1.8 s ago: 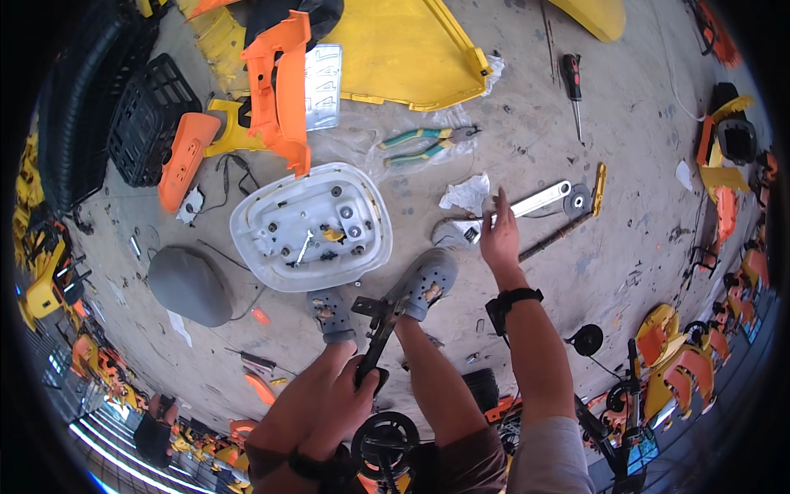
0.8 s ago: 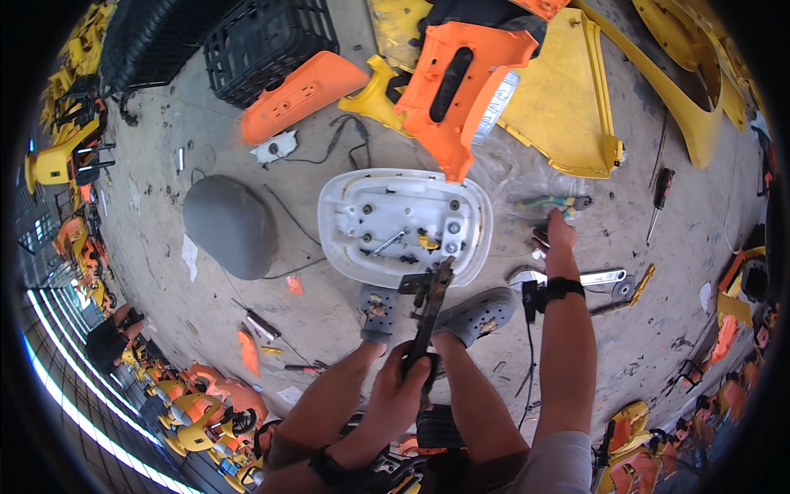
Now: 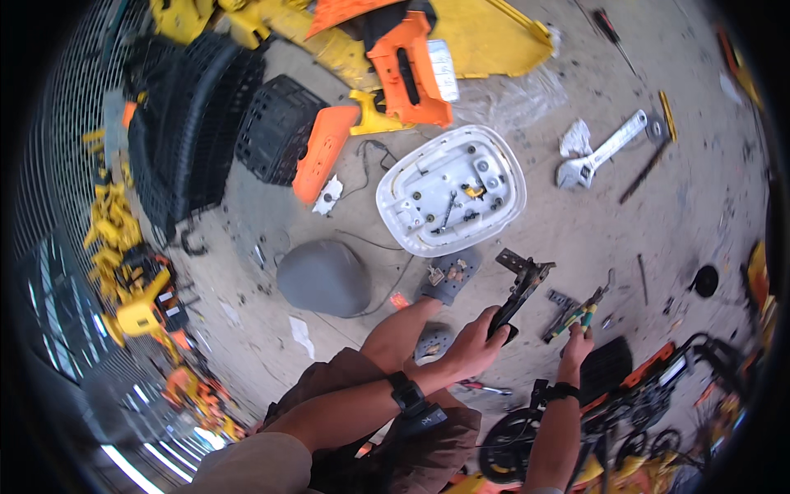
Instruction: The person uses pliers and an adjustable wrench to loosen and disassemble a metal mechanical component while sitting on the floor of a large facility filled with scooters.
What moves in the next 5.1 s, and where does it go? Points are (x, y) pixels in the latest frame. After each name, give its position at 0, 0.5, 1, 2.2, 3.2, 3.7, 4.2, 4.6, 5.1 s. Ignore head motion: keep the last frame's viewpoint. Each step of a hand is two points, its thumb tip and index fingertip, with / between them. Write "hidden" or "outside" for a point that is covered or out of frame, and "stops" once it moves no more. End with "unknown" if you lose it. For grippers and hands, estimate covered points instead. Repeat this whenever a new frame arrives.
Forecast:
green and yellow pliers: (580, 314) (547, 363) (407, 389) (392, 434) (388, 430) (384, 414) (393, 412) (391, 414) (389, 427)
black metal bracket: (515, 299) (478, 335) (404, 384) (390, 356) (392, 356) (392, 355) (389, 351) stops
left hand: (508, 327)/(501, 312) (465, 348)/(462, 336) (377, 389)/(397, 372) (368, 339)/(373, 355) (361, 339)/(358, 344) (366, 344)/(364, 345) (362, 336)/(352, 340) (357, 337)/(348, 339) (355, 340)/(352, 336)
right hand: (577, 324)/(575, 322) (529, 360)/(530, 355) (392, 375)/(407, 371) (405, 409)/(421, 408) (387, 409)/(398, 394) (378, 389)/(399, 376) (390, 378)/(414, 385) (391, 383)/(413, 387) (396, 399)/(411, 399)

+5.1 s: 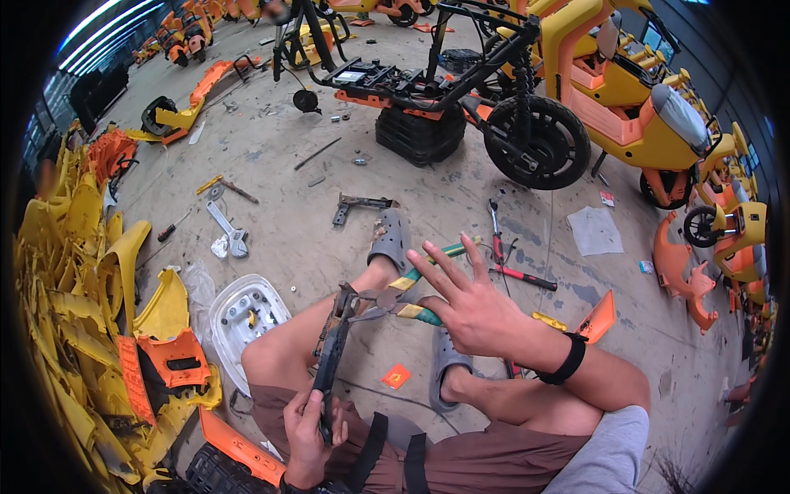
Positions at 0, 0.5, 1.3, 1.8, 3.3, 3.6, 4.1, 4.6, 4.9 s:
green and yellow pliers: (407, 295) (408, 296) (421, 315) (431, 310) (429, 322) (432, 325) (436, 323) (441, 326) (436, 322)
black metal bracket: (332, 352) (336, 354) (373, 348) (376, 355) (373, 352) (376, 354) (379, 360) stops
left hand: (311, 391)/(330, 401) (317, 394)/(329, 397) (360, 376)/(374, 388) (369, 373)/(383, 384) (366, 374)/(375, 388) (369, 372)/(379, 384) (373, 374)/(381, 387) (374, 376)/(380, 391) (373, 376)/(376, 393)
right hand: (454, 318)/(427, 296) (456, 315)/(433, 294) (448, 346)/(415, 336) (454, 344)/(426, 323) (457, 341)/(442, 322) (457, 343)/(445, 325) (457, 340)/(452, 322) stops

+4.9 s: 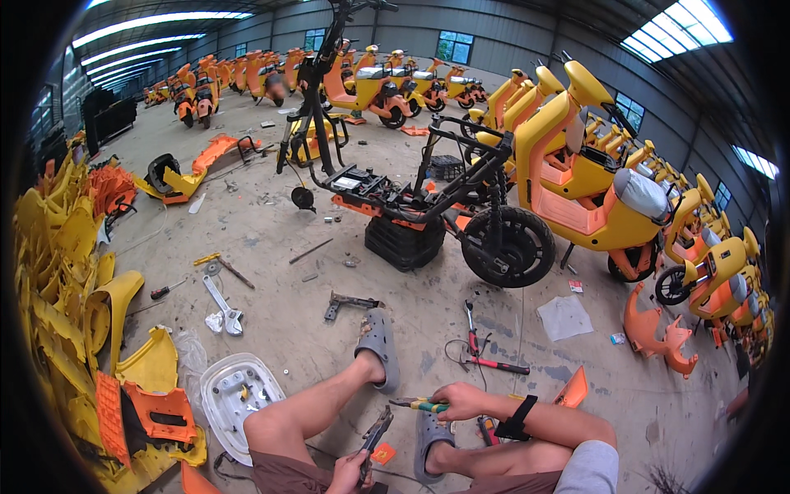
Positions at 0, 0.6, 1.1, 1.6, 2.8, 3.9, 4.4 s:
green and yellow pliers: (421, 404) (421, 411) (436, 377) (538, 446) outside outside hidden
left hand: (366, 448)/(369, 462) (363, 452)/(368, 464) (356, 451)/(363, 461) (345, 452)/(357, 457) (345, 446)/(350, 456) (349, 454)/(352, 463) (369, 447)/(375, 456)
right hand: (442, 419)/(435, 405) (440, 424)/(432, 411) (462, 390)/(455, 377) (538, 451)/(543, 450) outside outside outside

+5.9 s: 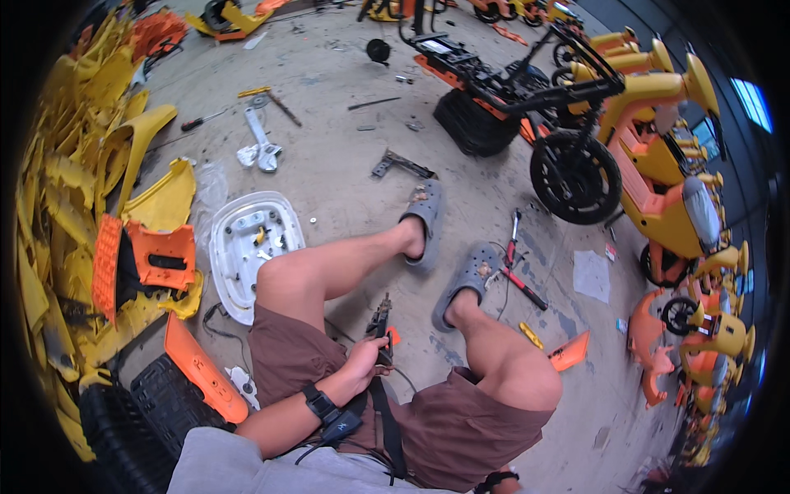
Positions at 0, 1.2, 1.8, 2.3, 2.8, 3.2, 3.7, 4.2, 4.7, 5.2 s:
black metal bracket: (380, 324) (366, 331) (357, 332) (358, 322) (375, 321) (383, 319) (370, 323) (383, 322) (404, 312) (415, 310)
red-handled ratchet wrench: (513, 241) (513, 241) (515, 239) (512, 242) (504, 284) stops
left hand: (384, 337)/(387, 344) (369, 340)/(375, 343) (360, 338)/(370, 342) (363, 328)/(372, 331) (383, 330)/(389, 342) (389, 328)/(395, 339) (379, 325)/(392, 336) (394, 328)/(402, 338) (395, 327)/(403, 329) (332, 333)/(353, 335)
right hand: (484, 403)/(487, 396) (497, 272)/(510, 261) (506, 259)/(511, 264) (501, 268)/(511, 275) (496, 305)/(504, 312) (481, 305)/(485, 281) (404, 352)/(381, 317) (409, 355)/(393, 325) (423, 324)/(424, 312) (431, 322)/(436, 309)

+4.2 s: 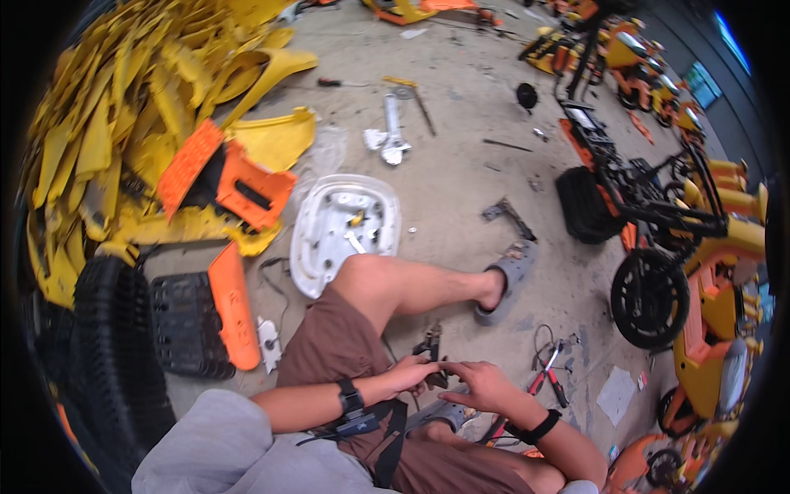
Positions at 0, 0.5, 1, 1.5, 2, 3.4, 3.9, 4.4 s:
black metal bracket: (433, 354) (456, 356) (464, 357) (461, 359) (468, 370) (478, 358) (467, 327) (467, 327)
large silver adjustable wrench: (394, 128) (394, 128) (394, 128) (394, 128) (394, 128) (482, 229) (510, 396) (482, 385)
left hand: (440, 364)/(440, 376) (442, 365)/(446, 369) (393, 347)/(410, 358) (314, 233)/(322, 241) (379, 161)/(368, 151) (416, 232)/(428, 223) (426, 397)/(454, 384) (444, 377)/(455, 380)
right hand: (443, 396)/(444, 363) (467, 373)/(472, 363) (473, 375)/(481, 364) (462, 376)/(474, 373) (478, 399)/(482, 380) (485, 363)/(490, 351) (481, 404)/(489, 379) (468, 389)/(476, 399)

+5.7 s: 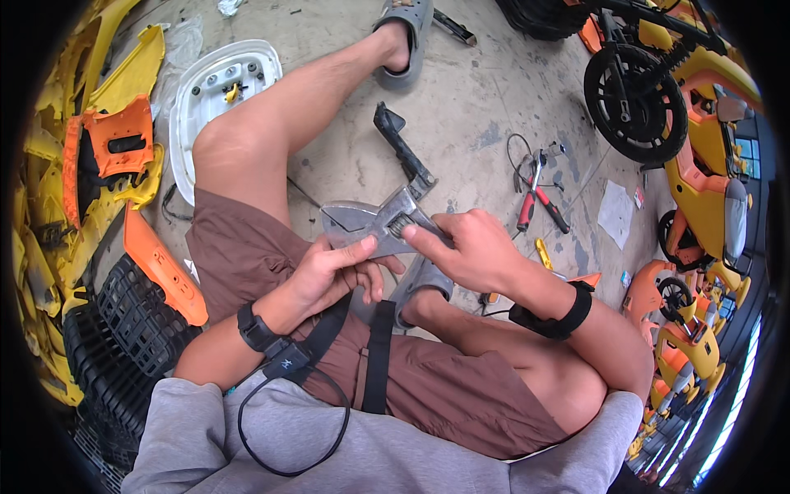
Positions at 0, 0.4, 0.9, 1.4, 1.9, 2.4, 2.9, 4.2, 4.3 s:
large silver adjustable wrench: (417, 232) (410, 231) (408, 231) (413, 251) (415, 261) (409, 243) (421, 251) (419, 236) (424, 239)
left hand: (368, 235)/(391, 241) (364, 227)/(388, 237) (364, 233)/(384, 234) (372, 266)/(381, 257) (363, 289)/(374, 250) (349, 235)/(382, 239) (343, 218)/(395, 258) (359, 262)/(377, 256) (362, 265)/(380, 259)
right hand: (406, 235)/(451, 256) (405, 225)/(446, 250) (398, 230)/(443, 252) (395, 262)/(443, 257) (396, 281)/(434, 255) (398, 242)/(421, 247) (410, 232)/(438, 276) (417, 230)/(420, 241) (418, 239)/(424, 242)

